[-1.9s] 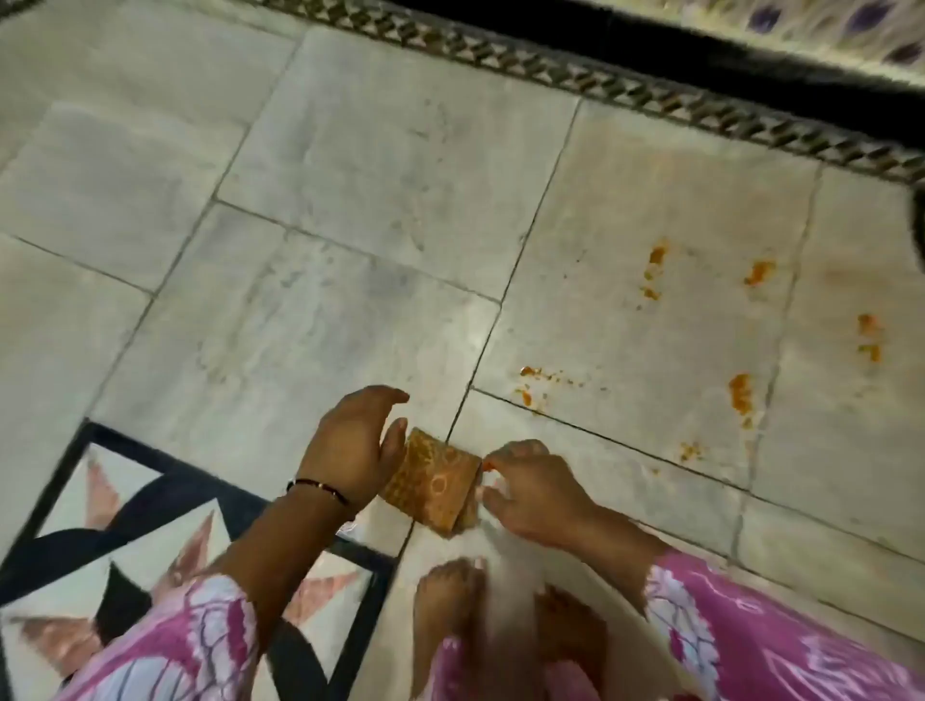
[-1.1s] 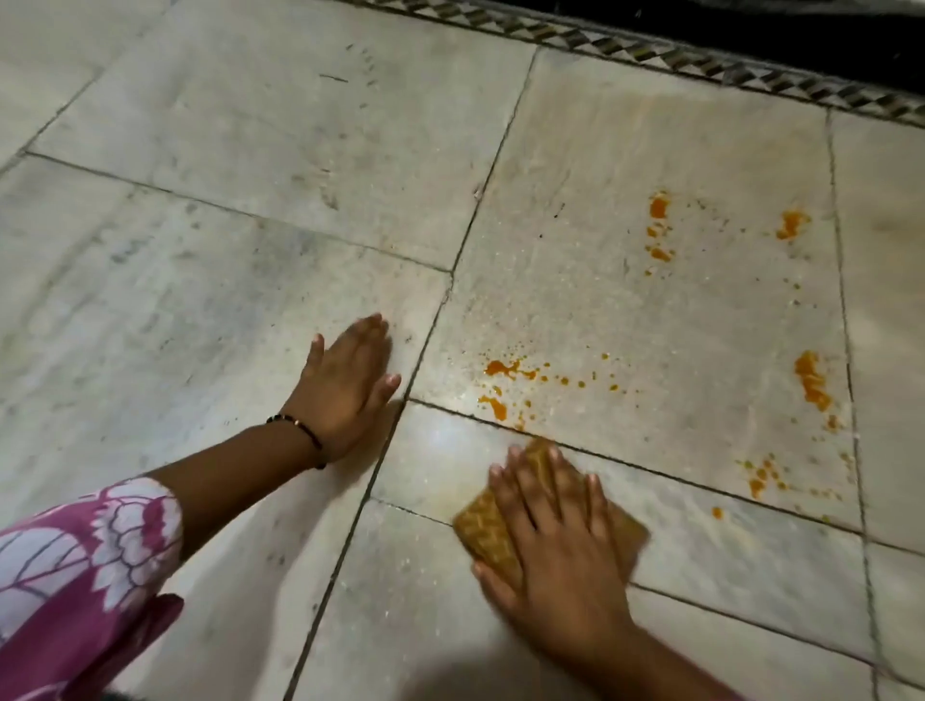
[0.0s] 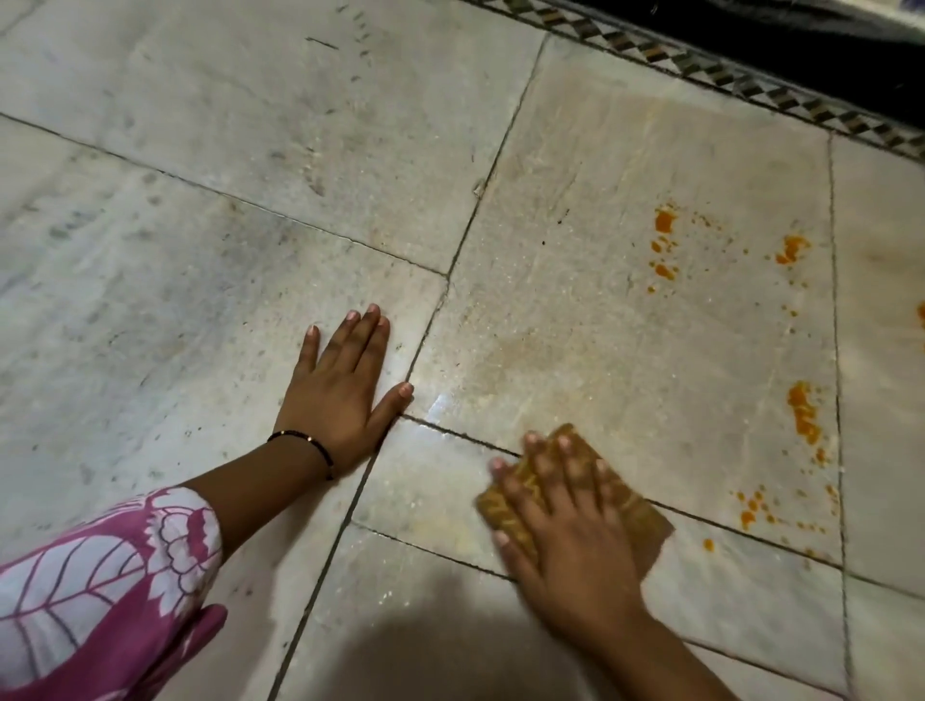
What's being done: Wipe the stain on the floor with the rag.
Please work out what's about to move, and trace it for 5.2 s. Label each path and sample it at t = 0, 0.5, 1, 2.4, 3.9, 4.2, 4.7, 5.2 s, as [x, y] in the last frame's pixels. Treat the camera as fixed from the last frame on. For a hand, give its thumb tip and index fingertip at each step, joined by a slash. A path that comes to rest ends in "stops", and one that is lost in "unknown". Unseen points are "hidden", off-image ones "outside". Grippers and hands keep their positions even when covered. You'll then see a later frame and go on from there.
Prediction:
mustard-yellow patterned rag: [574, 513] [572, 489] [562, 464] [789, 536] [781, 615] [740, 479] [759, 488] [901, 565]
left hand: [404, 380]/[381, 317] [406, 381]/[384, 318] [406, 379]/[385, 319] [598, 497]/[589, 396] [599, 495]/[591, 397] [600, 495]/[593, 397] [603, 496]/[594, 398] [725, 501]/[744, 400]
right hand: [498, 527]/[501, 452] [497, 495]/[512, 423] [489, 466]/[510, 397] [731, 477]/[781, 437] [699, 597]/[786, 542] [669, 465]/[743, 418] [692, 460]/[762, 422] [834, 593]/[870, 496]

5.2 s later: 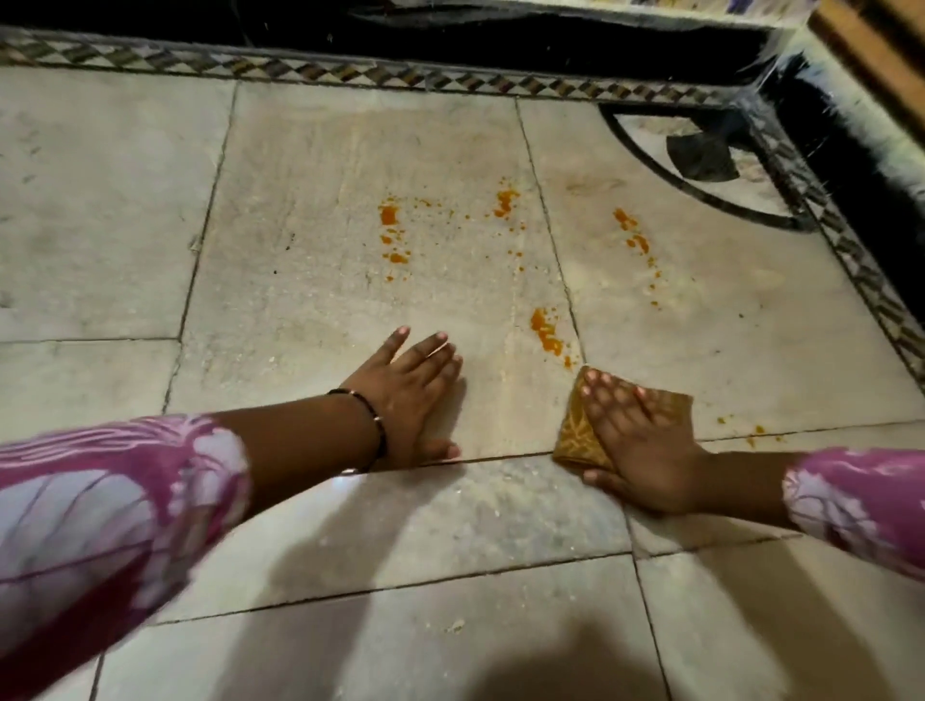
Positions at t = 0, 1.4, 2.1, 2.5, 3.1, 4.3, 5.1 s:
mustard-yellow patterned rag: [624, 425] [774, 488] [776, 406] [812, 420] [799, 382] [690, 367] [634, 401]
left hand: [469, 437]/[464, 344] [594, 435]/[554, 374] [655, 457]/[616, 392] [652, 458]/[617, 393] [653, 459]/[615, 395] [602, 436]/[561, 383] [510, 410]/[472, 362]
right hand: [584, 471]/[597, 380] [736, 526]/[726, 451] [727, 420]/[744, 366] [767, 429]/[780, 376] [751, 389]/[774, 341] [654, 394]/[647, 340] [610, 448]/[591, 381]

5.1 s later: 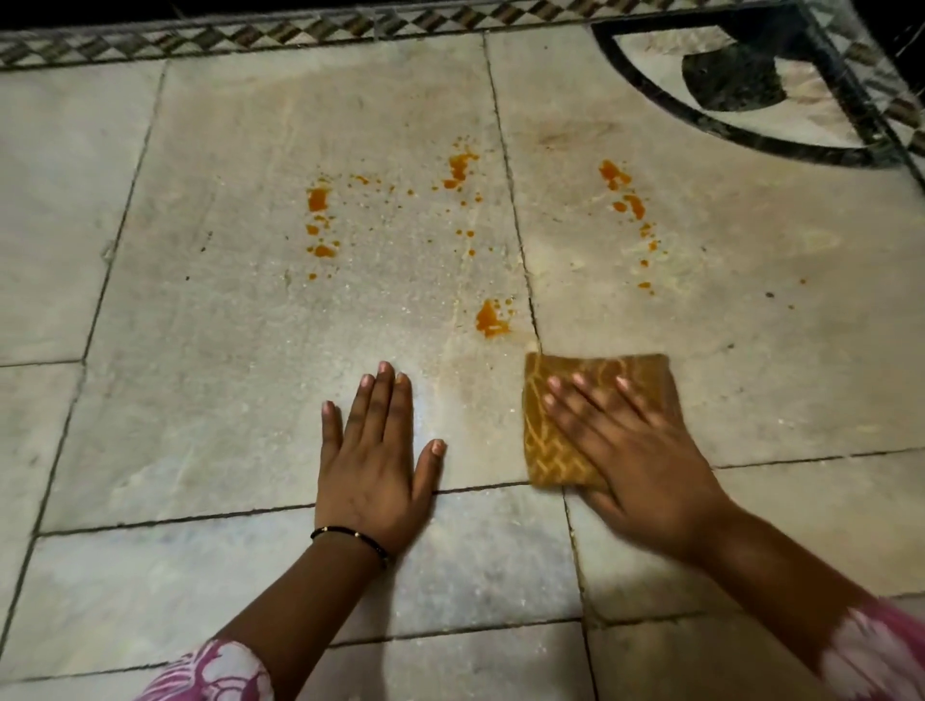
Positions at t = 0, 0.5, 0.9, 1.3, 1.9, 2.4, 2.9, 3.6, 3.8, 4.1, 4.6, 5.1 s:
mustard-yellow patterned rag: [600, 419] [628, 349] [529, 297] [498, 375] [684, 386] [672, 428] [583, 418] [601, 363] [498, 356] [418, 401] [358, 358] [345, 370]
left hand: [434, 435]/[397, 373] [433, 436]/[398, 373] [432, 438]/[398, 374] [433, 437]/[399, 375] [434, 438]/[397, 375] [434, 437]/[396, 375] [433, 437]/[395, 377] [437, 439]/[400, 374] [382, 429]/[384, 350] [268, 357]/[293, 283] [224, 325]/[211, 270] [250, 348]/[235, 292]
right hand: [566, 480]/[547, 394] [580, 393]/[584, 317] [490, 339]/[498, 266] [457, 433]/[452, 350] [646, 433]/[642, 346] [642, 488]/[619, 397] [544, 477]/[524, 395] [549, 414]/[562, 316] [446, 416]/[452, 314] [369, 466]/[380, 353] [320, 402]/[332, 321] [302, 419]/[322, 335]

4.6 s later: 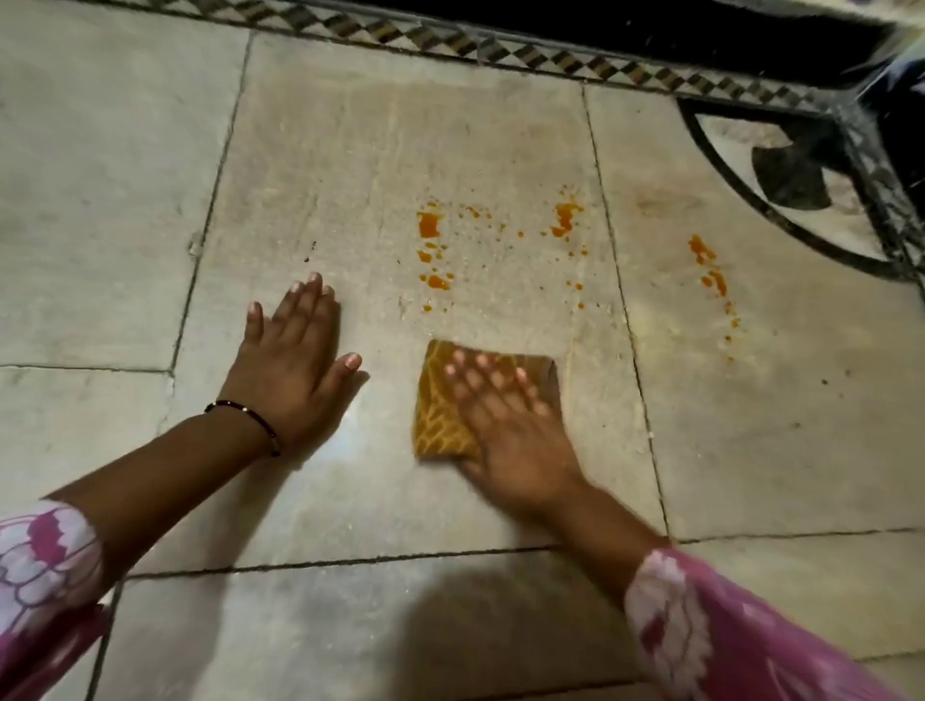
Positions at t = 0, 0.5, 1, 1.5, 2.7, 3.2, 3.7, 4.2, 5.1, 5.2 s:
mustard-yellow patterned rag: [486, 405] [472, 416] [443, 427] [480, 436] [543, 365] [535, 442] [443, 330] [490, 366] [698, 404] [747, 439]
left hand: [358, 357]/[329, 289] [373, 381]/[346, 314] [368, 381]/[348, 314] [347, 366]/[347, 311] [348, 365]/[331, 298] [368, 389]/[360, 319] [361, 373]/[343, 305] [371, 384]/[351, 310] [620, 397]/[599, 308] [689, 390]/[648, 303]
right hand: [445, 446]/[456, 362] [424, 462]/[445, 375] [390, 471]/[407, 381] [428, 483]/[453, 398] [506, 405]/[518, 330] [484, 485]/[498, 408] [405, 375]/[395, 295] [438, 408]/[454, 324] [676, 455]/[662, 373] [728, 493]/[716, 406]

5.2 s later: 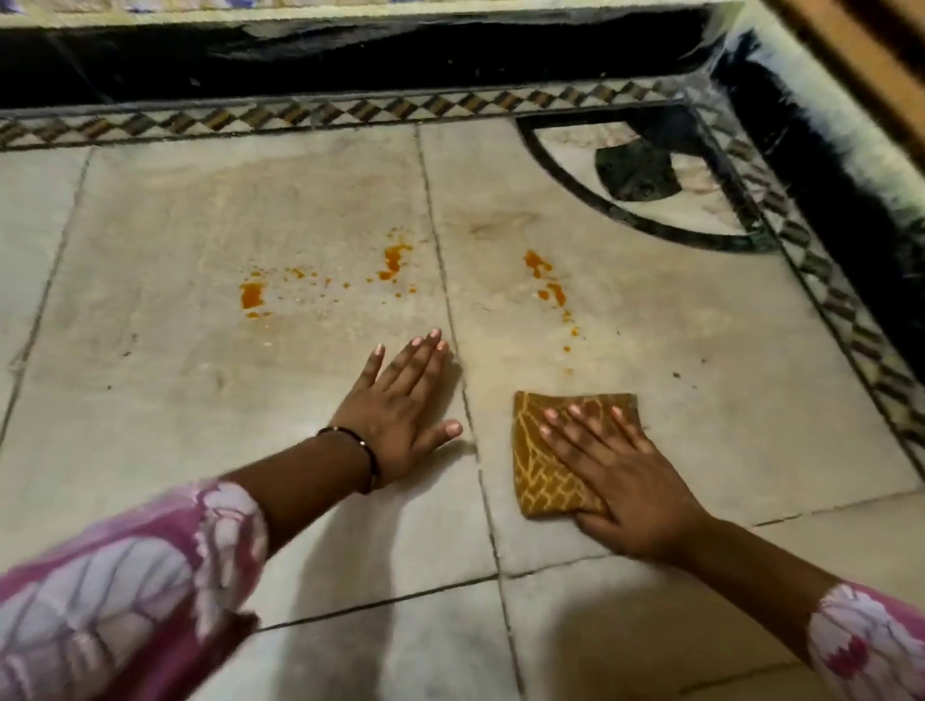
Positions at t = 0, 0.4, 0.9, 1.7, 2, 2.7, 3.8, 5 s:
mustard-yellow patterned rag: [578, 452] [620, 448] [600, 359] [652, 435] [660, 337] [589, 358] [633, 331] [612, 298]
left hand: [461, 422]/[439, 335] [530, 434]/[500, 371] [528, 431]/[496, 374] [524, 433]/[495, 373] [524, 434]/[495, 375] [513, 420]/[501, 373] [434, 393]/[419, 338] [436, 395]/[419, 340]
right hand: [567, 513]/[543, 423] [597, 500]/[586, 418] [565, 391]/[579, 328] [637, 484]/[621, 404] [611, 359]/[638, 301] [547, 387]/[542, 329] [577, 332]/[608, 280] [571, 310]/[577, 262]

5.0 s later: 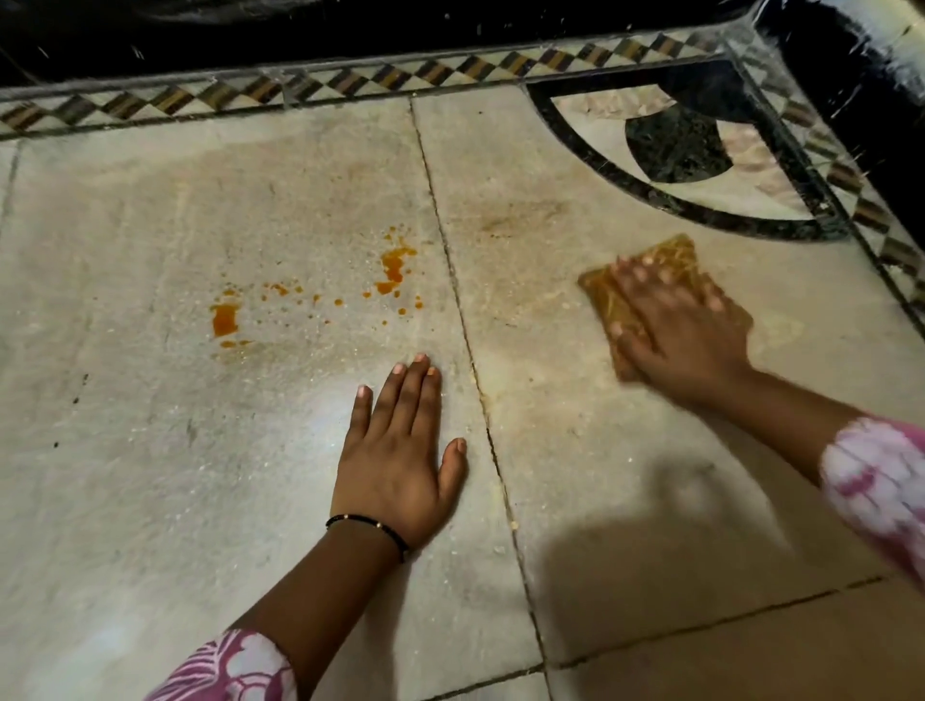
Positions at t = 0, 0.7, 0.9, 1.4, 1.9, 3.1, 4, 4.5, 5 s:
mustard-yellow patterned rag: [665, 308] [655, 282] [587, 373] [571, 343] [556, 249] [398, 486] [436, 488] [371, 294] [366, 250]
left hand: [456, 436]/[432, 368] [457, 437]/[431, 365] [457, 435]/[429, 366] [458, 435]/[430, 365] [456, 437]/[431, 368] [212, 408]/[193, 333] [202, 409]/[158, 343] [205, 408]/[164, 344] [202, 407]/[166, 347]
right hand: [614, 324]/[618, 263] [586, 279]/[615, 230] [542, 408]/[527, 336] [519, 383]/[517, 301] [498, 260]/[518, 210] [373, 522]/[321, 463] [401, 526]/[402, 436] [322, 307]/[346, 246] [310, 258]/[348, 202]

